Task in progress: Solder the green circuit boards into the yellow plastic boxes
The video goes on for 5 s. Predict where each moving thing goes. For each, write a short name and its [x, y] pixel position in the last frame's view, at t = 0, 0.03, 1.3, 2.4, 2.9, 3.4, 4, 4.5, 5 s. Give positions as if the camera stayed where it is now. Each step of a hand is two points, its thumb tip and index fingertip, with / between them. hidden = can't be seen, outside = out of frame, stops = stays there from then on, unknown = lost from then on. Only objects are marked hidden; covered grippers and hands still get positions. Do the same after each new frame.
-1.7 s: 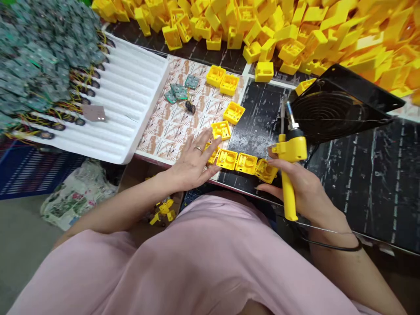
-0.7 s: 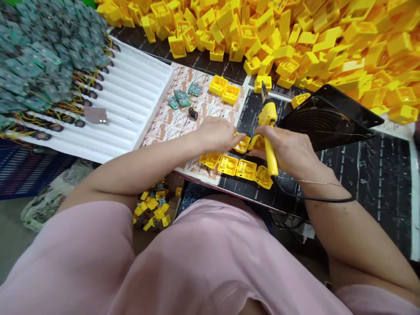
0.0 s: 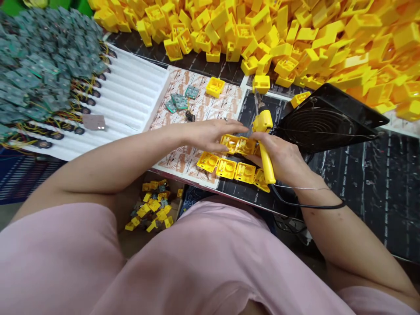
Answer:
yellow soldering gun: [264, 136] [264, 136] [278, 160] [300, 181] [308, 184] [319, 189] [282, 219] [279, 217] [293, 214]
yellow plastic box: [226, 169] [226, 169] [236, 167] [239, 169] stops
yellow plastic box: [245, 173] [245, 173] [255, 172] [259, 173] stops
yellow plastic box: [262, 180] [262, 180] [268, 179] [276, 182] stops
yellow plastic box: [246, 146] [246, 146] [262, 156] stops
yellow plastic box: [259, 151] [258, 150] hidden [284, 160] stops
yellow plastic box: [229, 143] [227, 146] [240, 151] [244, 151] stops
yellow plastic box: [215, 87] [215, 87] [220, 142] [226, 146] stops
green circuit board: [192, 92] [192, 92] [192, 92] hidden [191, 160] [196, 162] hidden hidden hidden
left hand: [227, 142]/[247, 128] [228, 133]/[245, 119] [240, 179]/[246, 149] unknown
right hand: [249, 151]/[247, 137] [249, 152]/[247, 137] [260, 184]/[256, 162] [280, 192]/[275, 181] unknown

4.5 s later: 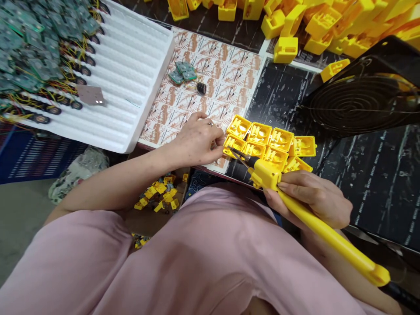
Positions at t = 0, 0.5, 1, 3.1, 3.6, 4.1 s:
yellow soldering gun: [299, 207] [319, 205] [317, 203] hidden [334, 184] hidden
green circuit board: [186, 71] [186, 71] [186, 71] hidden outside [226, 96]
green circuit board with brown back: [176, 77] [176, 77] [176, 77] hidden outside [210, 87]
left hand: [220, 146]/[218, 149] [220, 147]/[217, 150] [219, 145]/[216, 148] [203, 79]/[202, 76] outside [222, 125]/[224, 128]
right hand: [259, 189]/[277, 191] [284, 185]/[300, 192] [281, 181]/[301, 166] unknown

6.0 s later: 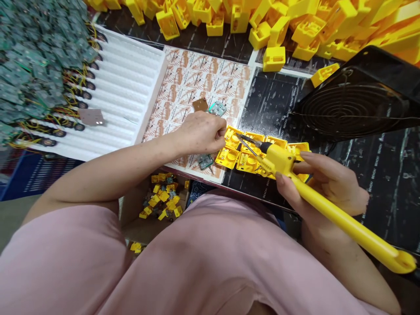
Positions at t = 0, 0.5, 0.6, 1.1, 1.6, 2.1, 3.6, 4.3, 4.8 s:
yellow soldering gun: hidden [307, 192] [307, 192] [293, 183] [286, 178] [304, 184] [340, 191] [320, 180] [328, 193]
yellow plastic box: [227, 157] [227, 157] [227, 157] [227, 157] [227, 157] [227, 157] [227, 157] [228, 162] [229, 167]
green circuit board with brown back: [200, 105] [200, 105] [200, 105] [200, 105] [200, 105] [200, 105] [206, 136] [221, 107] [221, 107]
left hand: [217, 137]/[217, 137] [220, 128]/[220, 131] [221, 128]/[221, 131] [225, 123]/[224, 125] [228, 122]/[225, 122] [226, 123]/[224, 124] [222, 105]/[222, 108] [220, 141]/[221, 151] [248, 149]/[238, 131]

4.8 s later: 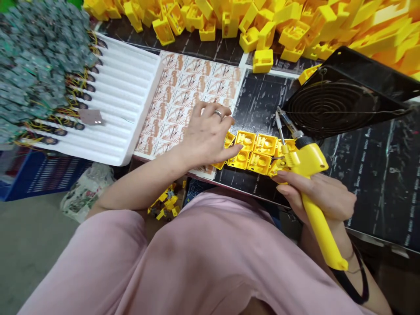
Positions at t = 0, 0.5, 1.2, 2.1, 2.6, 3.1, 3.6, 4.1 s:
yellow soldering gun: [308, 184] [328, 182] [358, 178] [317, 184] [340, 181] [329, 189] [308, 188] [299, 186]
left hand: [239, 146]/[229, 129] [234, 137]/[236, 134] [232, 138]/[230, 141] [236, 137]/[231, 144] [235, 138]/[231, 143] [232, 138]/[232, 135] [233, 133]/[231, 135] [235, 132]/[231, 135]

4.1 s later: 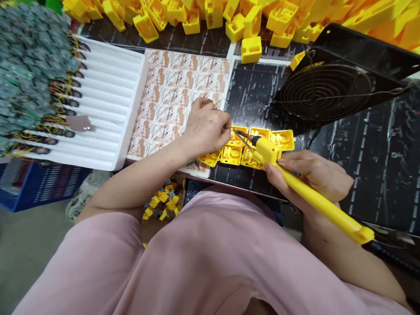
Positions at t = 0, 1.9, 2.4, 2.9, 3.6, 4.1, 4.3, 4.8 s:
yellow soldering gun: [292, 179] hidden [331, 199] [327, 202] [322, 206] [308, 212] [300, 211] [313, 209]
left hand: [226, 127]/[224, 131] [213, 105]/[211, 105] [213, 136]/[212, 136] [223, 149]/[225, 137] [219, 152]/[217, 157] stops

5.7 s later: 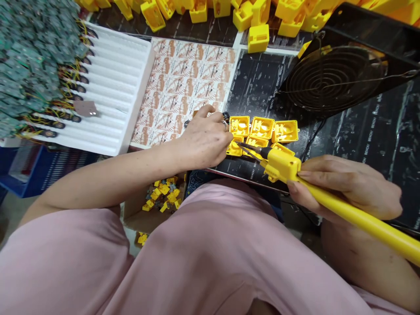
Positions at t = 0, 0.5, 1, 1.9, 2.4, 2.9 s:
yellow soldering gun: [314, 192] [324, 186] [312, 189] [291, 195] [316, 181] [343, 166]
left hand: [224, 143]/[217, 148] [211, 141]/[216, 139] [223, 135]/[222, 139] [224, 136]/[222, 140] [225, 136]/[221, 138] [217, 158]/[231, 134]
right hand: [283, 180]/[294, 180] [300, 170]/[319, 154] unknown

